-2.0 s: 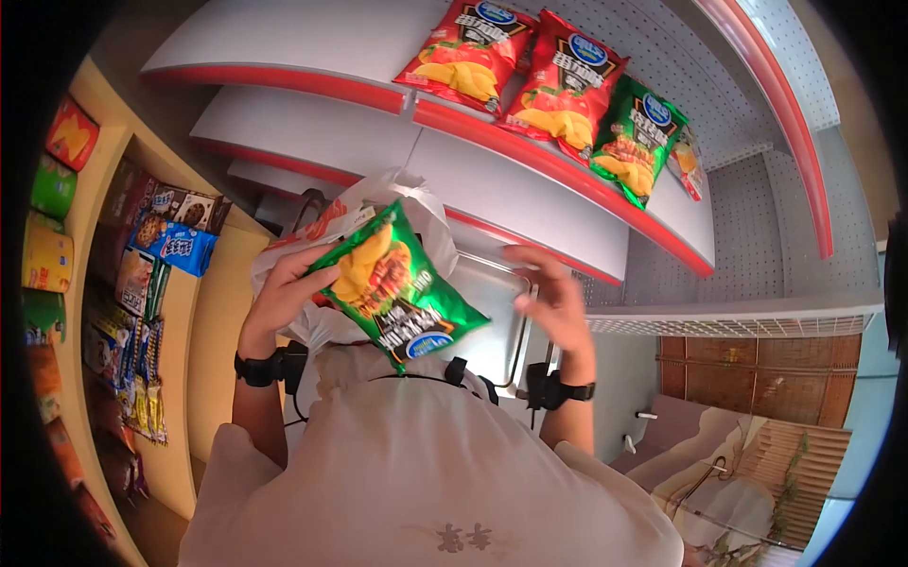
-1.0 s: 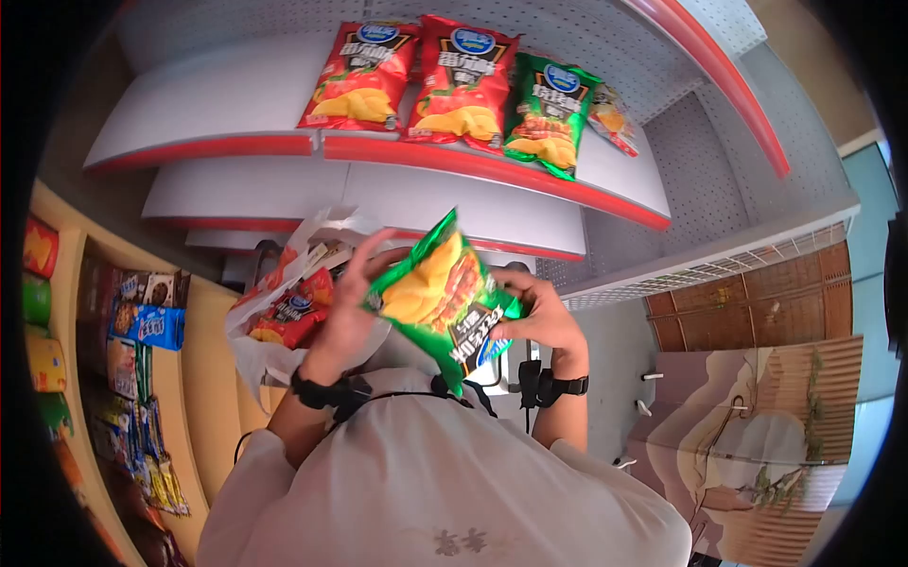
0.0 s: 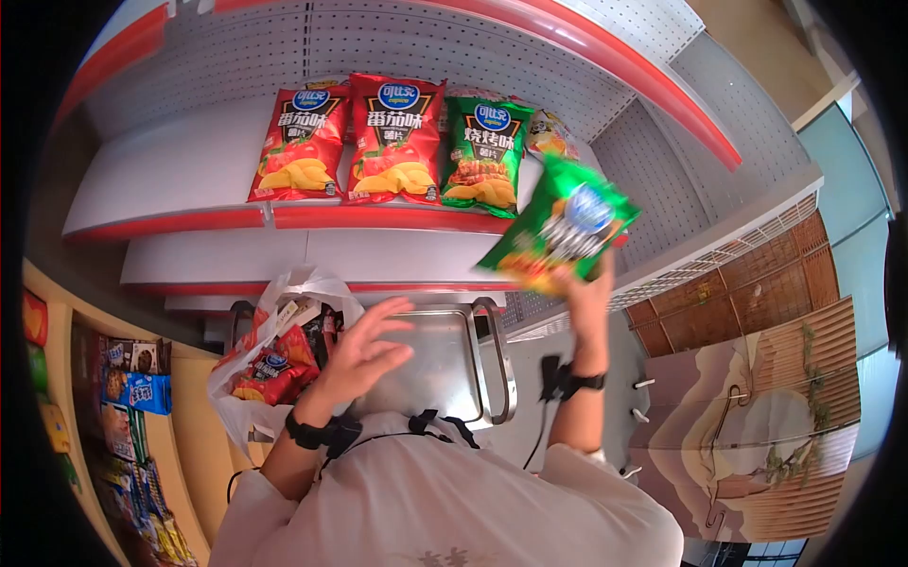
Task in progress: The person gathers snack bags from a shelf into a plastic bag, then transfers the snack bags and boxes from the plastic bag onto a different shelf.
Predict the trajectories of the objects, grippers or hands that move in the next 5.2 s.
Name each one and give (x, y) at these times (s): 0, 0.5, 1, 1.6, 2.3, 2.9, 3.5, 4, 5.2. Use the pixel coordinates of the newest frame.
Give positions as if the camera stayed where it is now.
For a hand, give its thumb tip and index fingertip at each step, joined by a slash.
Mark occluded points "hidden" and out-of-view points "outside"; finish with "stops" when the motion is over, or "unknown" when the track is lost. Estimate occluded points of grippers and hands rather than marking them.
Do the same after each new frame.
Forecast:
green chip bag: (563, 227) (555, 167) stops
red chip bag: (277, 369) (277, 369) (277, 369) (279, 376) (335, 316) (224, 154) (220, 182) stops
green chip bag: hidden hidden hidden (303, 409) (303, 409) (303, 409) (315, 409) (321, 413) (650, 215)
left hand: (404, 350)/(404, 303) (302, 366)/(302, 353) (351, 401)/(349, 397) (276, 410)/(252, 368) (324, 365)/(283, 292) (213, 158)/(212, 145) (255, 376)/(258, 367) (320, 429)/(313, 404) (451, 416)/(449, 385)
right hand: (548, 267)/(575, 238) (572, 184)/(570, 175) (494, 332)/(493, 325) (416, 382)/(415, 378) (362, 363)/(368, 305) (364, 382)/(360, 367) (332, 401)/(322, 387) (348, 412)/(339, 403) (643, 237)/(658, 216)

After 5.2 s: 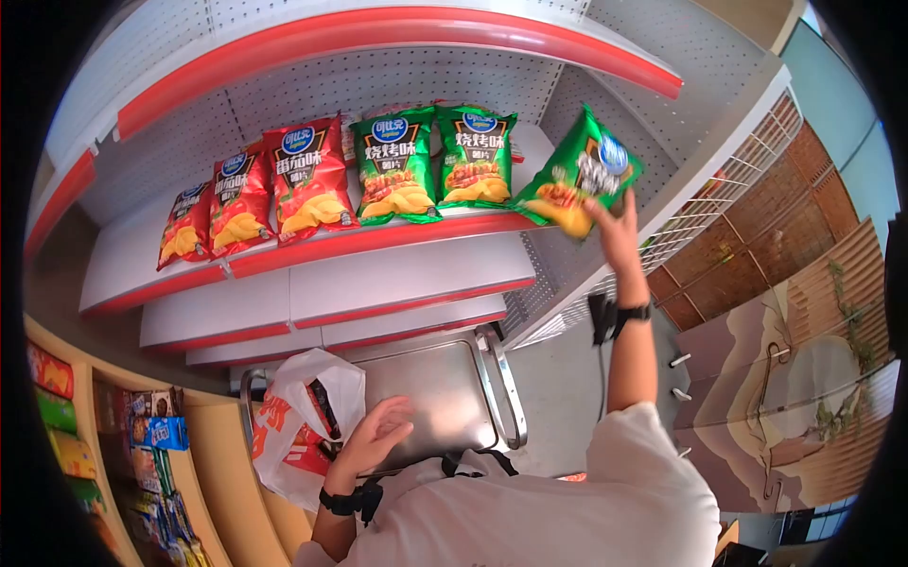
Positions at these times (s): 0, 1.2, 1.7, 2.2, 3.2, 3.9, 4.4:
green chip bag: (580, 176) (521, 160) stops
pair of red snack boxes: hidden (268, 418) (270, 408) (279, 420) (205, 395) (176, 395) (178, 405)
white plastic bag with orange print: (309, 422) (281, 412) (248, 408) (251, 418) stops
left hand: (409, 430)/(407, 400) (274, 364)/(259, 334) (302, 411)/(272, 396) (277, 443)/(271, 417) (219, 399)/(218, 380) (195, 400)/(211, 382) (196, 395)/(213, 385)
right hand: (585, 203)/(605, 177) (311, 418)/(300, 404) (270, 383)/(257, 339) (302, 417)/(296, 393) (234, 408)/(240, 363) (228, 420)/(215, 378) (234, 399)/(202, 363)

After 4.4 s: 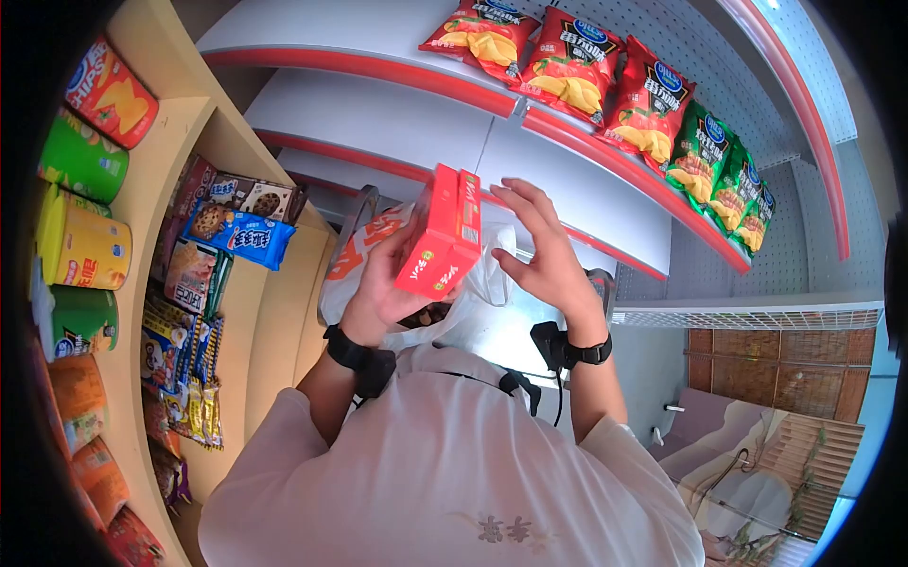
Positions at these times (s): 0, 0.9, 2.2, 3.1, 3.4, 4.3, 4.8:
pair of red snack boxes: (443, 232) (427, 248) (461, 262) (466, 332) (458, 275) (484, 246) (498, 220)
left hand: (409, 220)/(448, 220) (395, 248)/(423, 231) (439, 278)/(440, 217) (452, 296)/(479, 286) (444, 287)/(444, 234) (463, 282)/(414, 205) (455, 265)/(434, 203)
right hand: (496, 255)/(494, 196) (472, 251)/(461, 248) (473, 283)/(494, 225) (471, 301)/(467, 275) (516, 251)/(529, 215) (479, 288)/(534, 217) (500, 236)/(530, 197)

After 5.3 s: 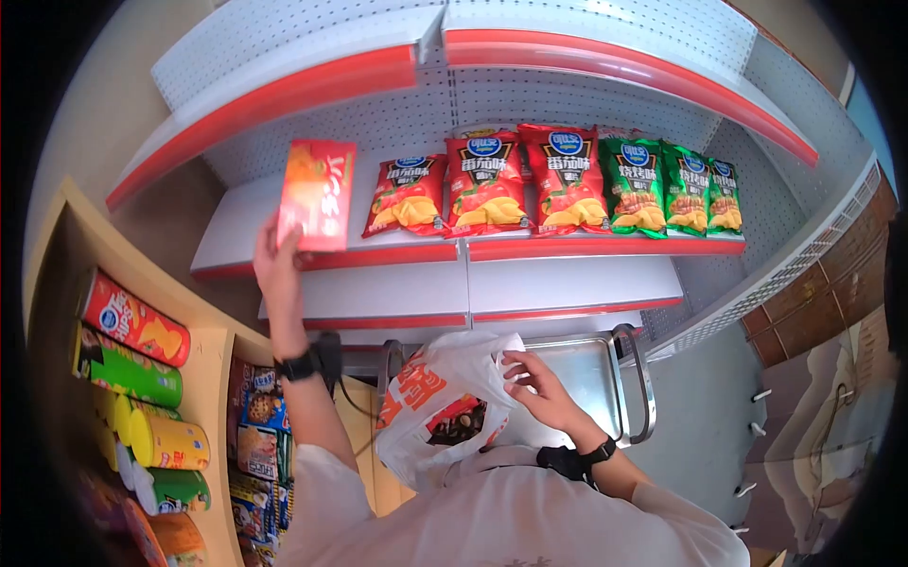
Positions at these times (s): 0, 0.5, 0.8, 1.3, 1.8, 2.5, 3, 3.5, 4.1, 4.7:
pair of red snack boxes: (318, 196) (404, 127) (398, 131) (343, 148) (324, 213) (349, 197) (347, 206) (341, 228) stops
pair of red snack boxes: hidden hidden hidden hidden hidden hidden hidden hidden (432, 404) (421, 389)
white plastic bag with orange print: (443, 404) (443, 404) (443, 404) (443, 404) (443, 404) (443, 404) (443, 404) (465, 396) (440, 396) (416, 412)
left hand: (298, 228)/(284, 211) (374, 137)/(378, 105) (369, 144)/(378, 113) (323, 172)/(318, 140) (320, 229)/(292, 208) (357, 211)/(333, 191) (354, 222)/(321, 200) (441, 394)/(442, 390) (423, 392)/(412, 371) (448, 394)/(430, 391)
right hand: (509, 386)/(507, 351) (555, 392)/(555, 373) (557, 391)/(557, 378) (548, 390)/(547, 379) (544, 406)/(542, 396) (547, 429)/(546, 420) (532, 428)/(530, 419) (523, 426)/(515, 417) (472, 429)/(457, 412) (497, 414)/(487, 382)

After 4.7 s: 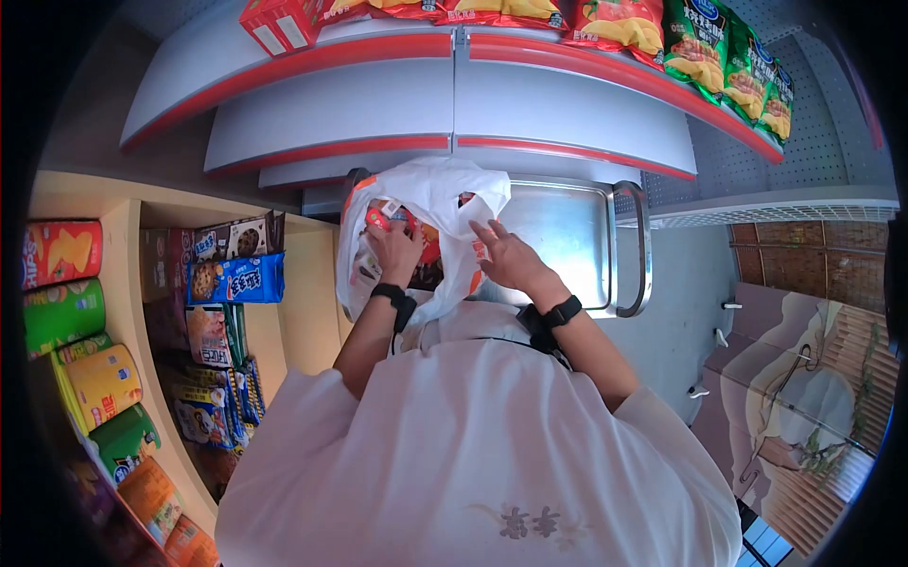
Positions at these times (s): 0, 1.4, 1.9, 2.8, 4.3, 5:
pair of red snack boxes: (390, 227) (458, 260) (476, 244) (469, 237) (436, 214) (240, 138)
left hand: (422, 232)/(401, 228) (411, 261)/(397, 217) (445, 239)/(438, 202) (489, 284)/(443, 190) (388, 244)/(368, 162) (242, 183)/(175, 153)
right hand: (484, 262)/(474, 220) (480, 263)/(488, 204) (501, 242)/(497, 201) (500, 230)/(483, 199) (481, 273)/(494, 180) (434, 275)/(412, 232)

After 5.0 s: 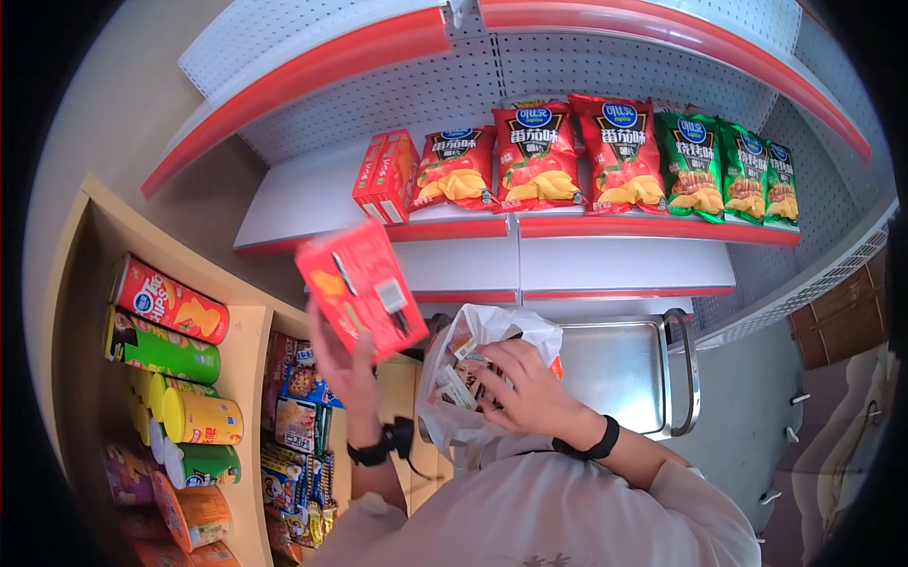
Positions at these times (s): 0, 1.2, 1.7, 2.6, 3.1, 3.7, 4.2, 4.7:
pair of red snack boxes: (360, 292) (352, 175) (362, 175) (357, 197) stops
white snack box: hidden hidden hidden hidden hidden hidden (499, 330) (479, 392)
left hand: (367, 326)/(319, 294) (392, 186)/(351, 153) (405, 183)/(368, 150) (414, 237)/(394, 210) (480, 378)/(469, 360) (482, 353)/(474, 328) (496, 341)/(489, 320) (481, 415)/(468, 396)
right hand: (490, 401)/(475, 371) (569, 388)/(566, 370) (569, 396)/(567, 380) (592, 401)/(592, 388) (525, 409)/(513, 389) (570, 373)/(567, 333) (607, 402)/(611, 377) (539, 397)/(540, 376)

